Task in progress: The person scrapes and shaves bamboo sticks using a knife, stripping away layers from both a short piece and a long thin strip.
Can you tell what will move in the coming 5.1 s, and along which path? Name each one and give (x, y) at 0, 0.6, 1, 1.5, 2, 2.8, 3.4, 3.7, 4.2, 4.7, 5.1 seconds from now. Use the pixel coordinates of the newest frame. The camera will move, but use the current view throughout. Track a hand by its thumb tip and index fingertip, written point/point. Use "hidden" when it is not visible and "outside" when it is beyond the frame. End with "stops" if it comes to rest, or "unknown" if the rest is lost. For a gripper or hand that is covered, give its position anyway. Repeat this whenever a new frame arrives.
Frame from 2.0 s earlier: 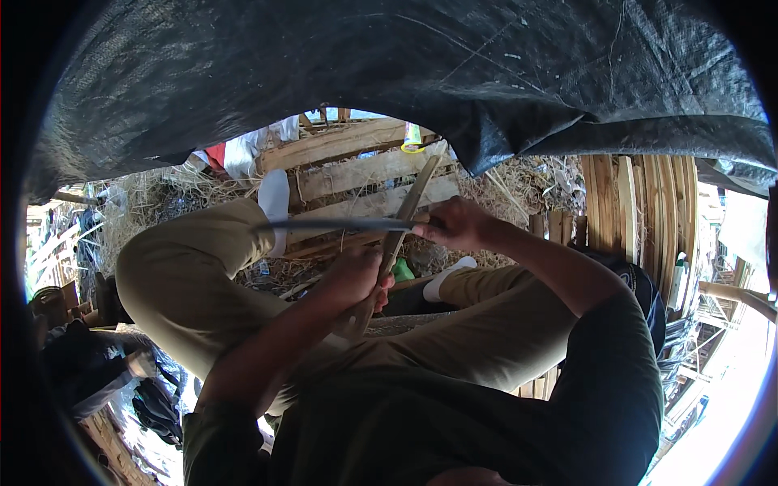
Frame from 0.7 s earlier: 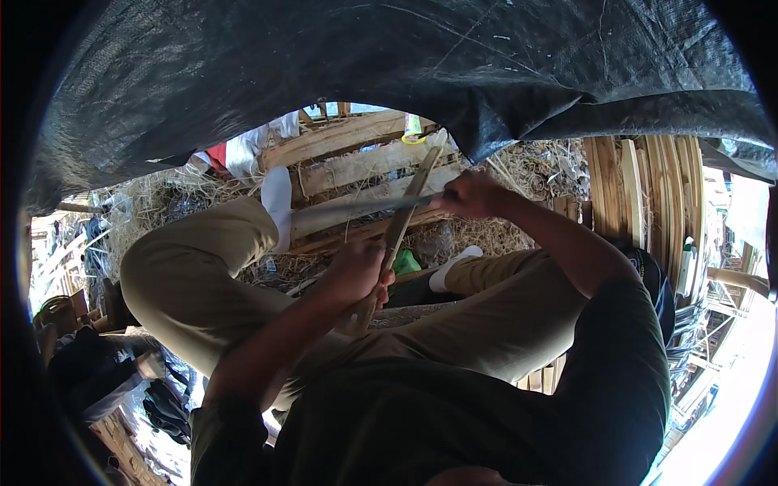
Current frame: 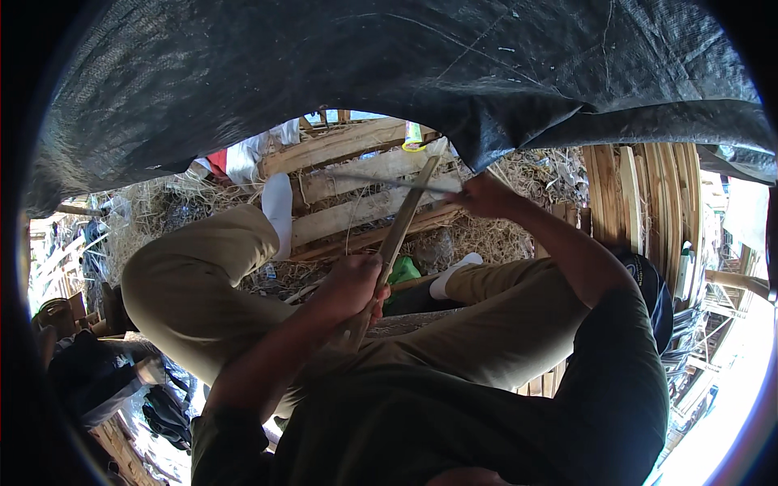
long dark-bladed knife: (423, 188) (412, 189) (400, 189) (431, 174) (397, 197) (449, 166) (455, 161) (449, 154) (418, 160) (409, 165) (403, 170)
left hand: (380, 255)/(385, 280) (384, 256)/(392, 269) (385, 258)/(393, 272) (382, 263)/(386, 285) (380, 260)/(387, 281) (395, 265)/(395, 288) (382, 265)/(385, 283) (375, 261)/(385, 276) (365, 263)/(381, 271) (377, 266)/(383, 280) (379, 265)/(386, 273)
right hand: (450, 198)/(468, 199) (446, 196)/(467, 201) (445, 191)/(469, 199) (455, 185)/(480, 189) (433, 199)/(463, 222) (465, 178)/(477, 182) (472, 172)/(483, 190) (459, 169)/(475, 184) (444, 174)/(459, 193) (443, 174)/(459, 196) (437, 181)/(456, 206)

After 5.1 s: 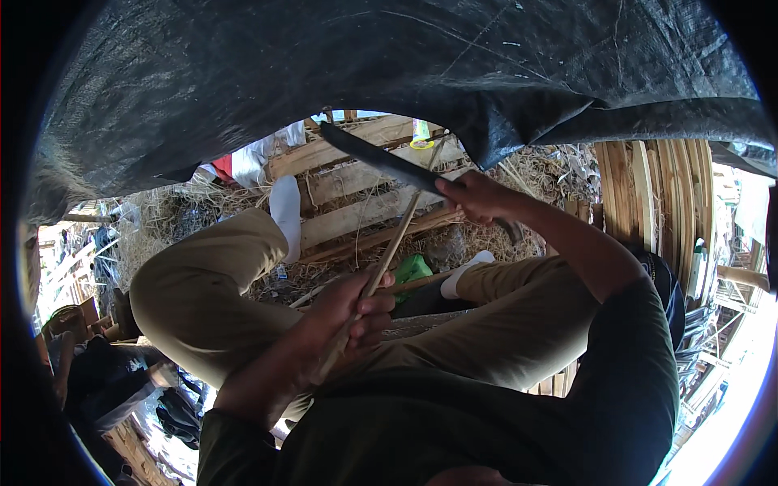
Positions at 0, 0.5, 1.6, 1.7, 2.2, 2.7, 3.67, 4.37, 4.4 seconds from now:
long dark-bladed knife: (407, 171) (417, 167) (385, 187) (416, 164) (400, 181) (404, 171) (435, 161) (413, 181) (396, 191)
left hand: (384, 272)/(391, 281) (384, 261)/(395, 271) (380, 263)/(390, 273) (377, 259)/(388, 268) (385, 266)/(389, 275) (378, 259)/(386, 271) stops
right hand: (442, 182)/(463, 207) (443, 182)/(466, 209) (429, 198)/(451, 223) (439, 187)/(459, 210) (433, 199)/(447, 222) (439, 189)/(454, 210) (455, 178)/(473, 204) (451, 184)/(468, 212) (443, 191)/(461, 220)

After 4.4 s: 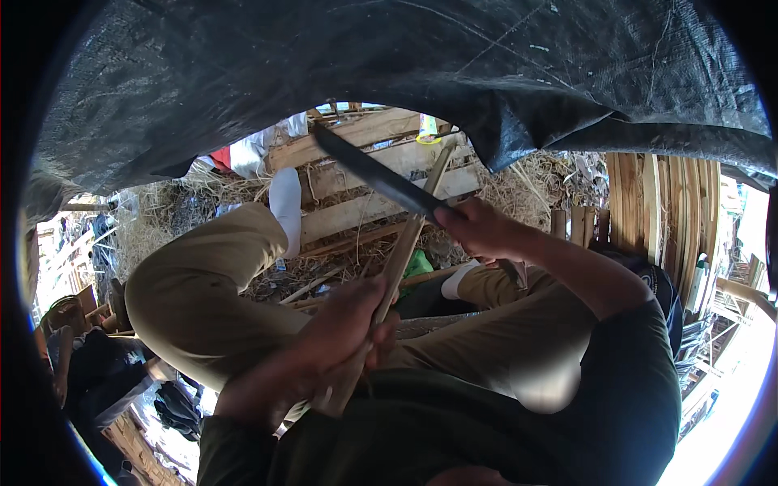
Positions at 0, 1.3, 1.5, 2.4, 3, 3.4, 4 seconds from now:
long dark-bladed knife: (402, 192) (420, 173) (423, 170) (444, 221) (434, 223) (439, 196) (438, 163)
split bamboo stick: (393, 271) (394, 258) (397, 254) (430, 275) (422, 272) (409, 250) (389, 250)
left hand: (380, 274)/(395, 299) (388, 271)/(400, 284) (390, 271)/(400, 283) (431, 283)/(435, 291) (425, 249)/(438, 265) (412, 246)/(416, 257) (395, 247)/(398, 257)
right hand: (453, 196)/(470, 226) (450, 202)/(462, 232) (452, 193)/(468, 218) (435, 252)/(443, 266) (424, 256)/(433, 271) (454, 226)/(462, 237) (458, 190)/(469, 208)

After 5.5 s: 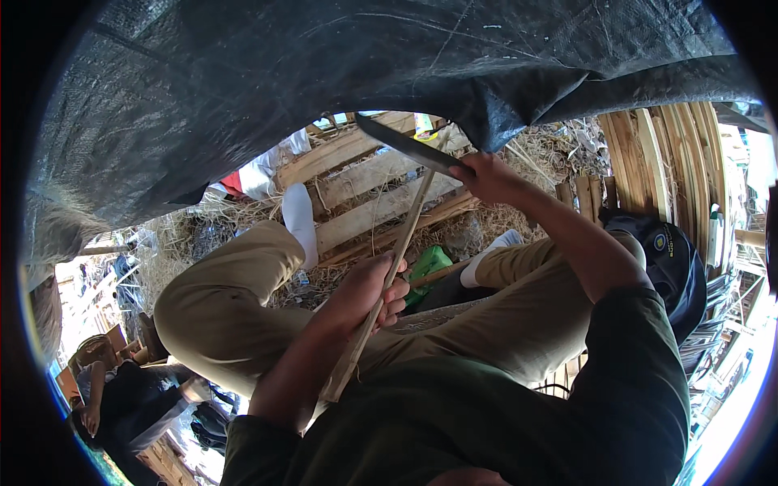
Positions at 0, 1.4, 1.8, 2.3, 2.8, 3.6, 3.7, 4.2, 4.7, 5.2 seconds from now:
long dark-bladed knife: (429, 157) (408, 175) (390, 188) (412, 160) (400, 171) (413, 165) (398, 170) (406, 167) (407, 167) (386, 187)
split bamboo stick: (395, 262) (386, 264) (387, 266) (373, 257) (378, 265) (385, 269) (383, 271) stops
left hand: (393, 251)/(403, 270) (393, 260)/(398, 271) (392, 260)/(398, 271) (375, 256)/(380, 266) (382, 264)/(387, 276) (391, 268)/(397, 279) stops
right hand: (445, 175)/(457, 182) (429, 194)/(442, 212) (425, 199)/(437, 204) (437, 177)/(449, 195) (430, 184)/(443, 204) (435, 177)/(447, 200) (431, 181)/(446, 204) (429, 185)/(439, 201) (428, 189)/(444, 209) (426, 193)/(440, 214)

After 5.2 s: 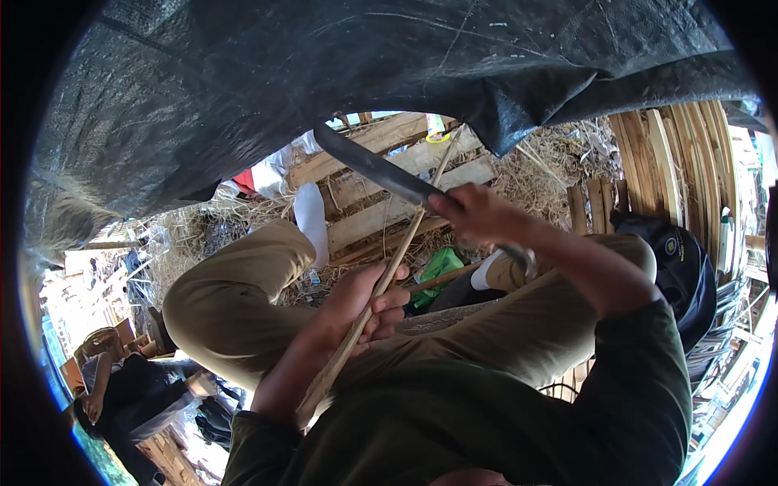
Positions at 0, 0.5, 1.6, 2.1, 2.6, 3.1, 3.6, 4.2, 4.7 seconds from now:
long dark-bladed knife: (401, 183) (430, 171) (424, 185) (404, 193) (418, 190) (422, 184) (387, 230) (433, 172) (450, 170)
split bamboo stick: (390, 270) (398, 260) (403, 271) (407, 272) (408, 265) (403, 270) (413, 273) (399, 271) (393, 256)
left hand: (401, 266)/(407, 275) (403, 260)/(410, 271) (409, 263)/(415, 275) (411, 269)/(416, 279) (407, 259)/(418, 275) (403, 258)/(414, 274) (419, 258)/(426, 268) (404, 254)/(421, 264) (372, 270)/(393, 263)
right hand: (441, 191)/(455, 213) (446, 194)/(460, 210) (450, 206)/(459, 216) (439, 201)/(453, 217) (446, 202)/(460, 221) (448, 200)/(458, 220) (430, 238)/(443, 250) (449, 190)/(471, 216) (461, 184)/(473, 203)

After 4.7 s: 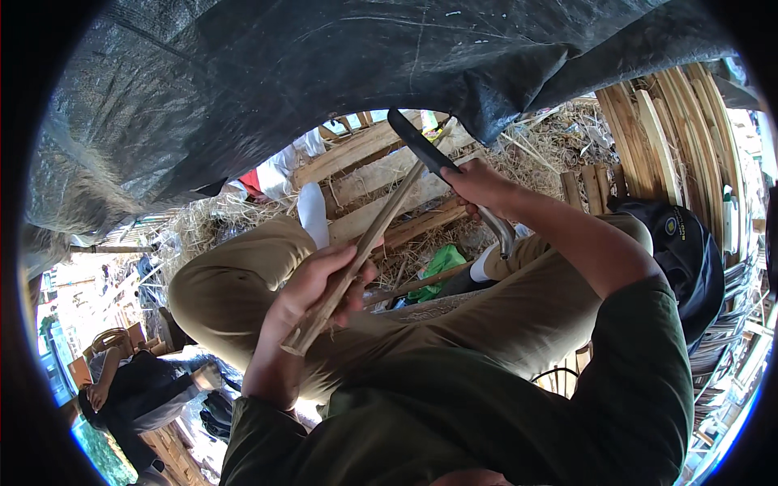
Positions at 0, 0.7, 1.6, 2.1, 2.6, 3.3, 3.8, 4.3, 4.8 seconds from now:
long dark-bladed knife: (434, 158) (416, 150) (388, 165) (397, 166) (403, 160) (419, 156) (389, 179) (396, 170) (393, 177)
left hand: (354, 244)/(377, 242) (358, 252)/(377, 254) (347, 246)/(365, 254) (357, 244)/(372, 253) (361, 246)/(379, 253) (364, 239)/(378, 250) (371, 238)/(388, 245) (375, 234)/(394, 241) (383, 231)/(402, 232)
right hand: (444, 171)/(458, 189) (427, 167)/(452, 181) (417, 173)/(440, 192) (418, 177)/(433, 191) (425, 166)/(447, 186) (433, 165)/(451, 189) (419, 186)/(436, 197) (422, 179)/(439, 201) (427, 181)/(441, 199)

